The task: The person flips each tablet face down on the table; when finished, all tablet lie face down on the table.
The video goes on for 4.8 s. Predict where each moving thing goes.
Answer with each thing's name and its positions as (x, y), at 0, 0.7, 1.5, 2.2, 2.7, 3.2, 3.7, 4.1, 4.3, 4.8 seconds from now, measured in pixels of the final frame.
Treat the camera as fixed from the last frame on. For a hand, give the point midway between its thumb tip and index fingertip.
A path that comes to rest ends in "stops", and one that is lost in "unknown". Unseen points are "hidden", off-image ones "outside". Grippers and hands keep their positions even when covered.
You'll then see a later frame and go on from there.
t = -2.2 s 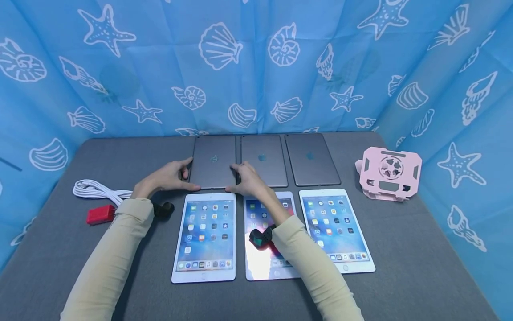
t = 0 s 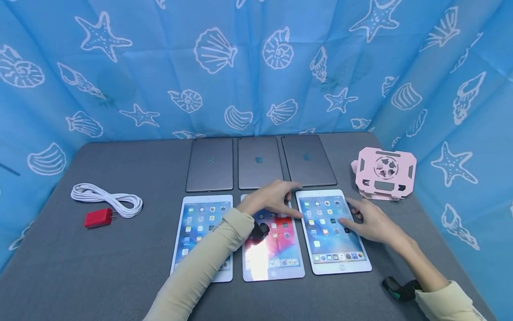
white tablet with silver back: (332, 230) (332, 230) (335, 226) (335, 221) (336, 219) (333, 219) (327, 219) (318, 219) (314, 220) (313, 223)
left hand: (308, 201) (308, 204) (308, 203) (309, 206) (317, 202) (322, 192) (325, 175) (315, 177) (311, 179) (303, 187)
right hand: (349, 211) (349, 210) (353, 202) (350, 192) (345, 188) (336, 188) (330, 193) (323, 207) (321, 210) (322, 211)

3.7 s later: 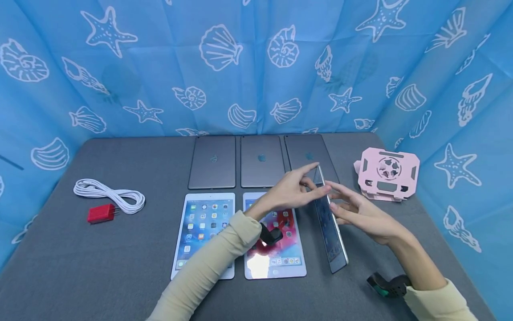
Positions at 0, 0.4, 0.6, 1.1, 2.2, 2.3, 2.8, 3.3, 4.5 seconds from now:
white tablet with silver back: (329, 218) (321, 218) (317, 219) (315, 222) (334, 229) stops
left hand: (328, 175) (319, 177) (314, 179) (306, 187) (312, 200) (313, 200) (312, 201) (312, 201) (303, 198)
right hand: (333, 193) (326, 206) (323, 209) (324, 211) (345, 209) (346, 209) (346, 209) (345, 209) (321, 200)

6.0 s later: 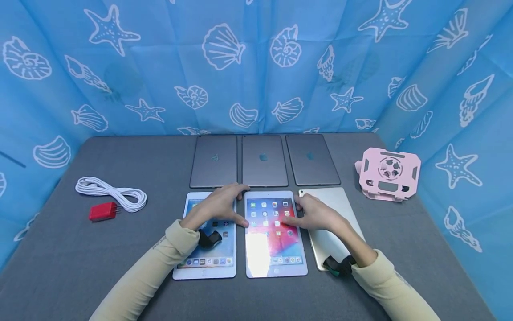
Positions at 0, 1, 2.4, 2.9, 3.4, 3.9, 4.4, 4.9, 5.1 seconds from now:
white tablet with gold back and red wallpaper: (274, 233) (274, 231) (279, 226) (286, 224) (292, 223) (289, 220) (282, 218) (275, 221) (273, 222)
left hand: (256, 206) (256, 207) (265, 206) (275, 206) (287, 207) (285, 196) (285, 175) (275, 178) (271, 180)
right hand: (290, 212) (295, 207) (298, 192) (299, 188) (300, 186) (294, 185) (287, 189) (284, 202) (284, 202)

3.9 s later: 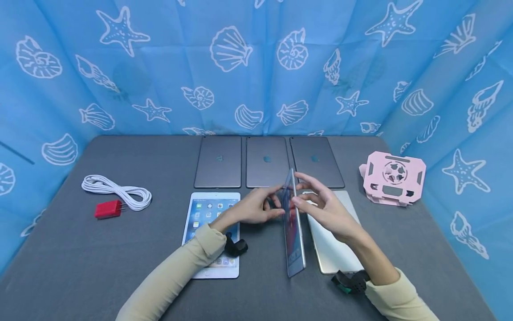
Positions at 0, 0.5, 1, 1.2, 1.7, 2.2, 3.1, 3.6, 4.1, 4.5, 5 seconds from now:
white tablet with gold back and red wallpaper: (293, 222) (287, 220) (279, 223) (277, 224) (273, 227) (272, 230) stops
left hand: (289, 198) (290, 177) (280, 180) (276, 181) (264, 188) (256, 196) (255, 203) (257, 205) (257, 204) (257, 203) (250, 203)
right hand: (299, 187) (292, 191) (288, 204) (288, 204) (286, 204) (286, 206) (288, 206) (288, 206) (288, 206) (287, 206) (271, 203)

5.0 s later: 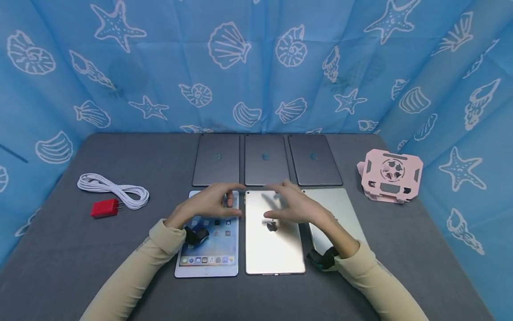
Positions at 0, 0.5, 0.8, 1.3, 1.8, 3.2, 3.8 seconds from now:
left hand: (249, 202) (224, 200) (205, 201) (199, 206) (199, 205) (200, 207) (205, 206)
right hand: (269, 201) (244, 201) (239, 205) (242, 204) (242, 205) (241, 197) (240, 190)

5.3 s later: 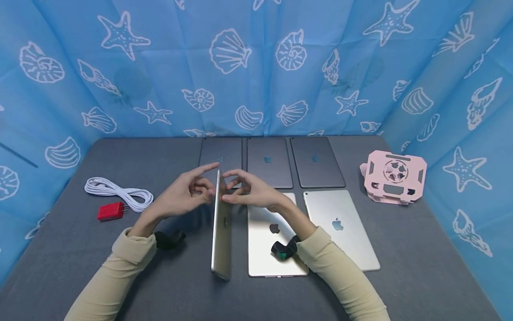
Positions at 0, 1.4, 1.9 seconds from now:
white tablet with gold back and blue wallpaper: (221, 225) (204, 230) (206, 232)
left hand: (224, 180) (198, 189) (194, 195)
right hand: (230, 188) (228, 206) (231, 207)

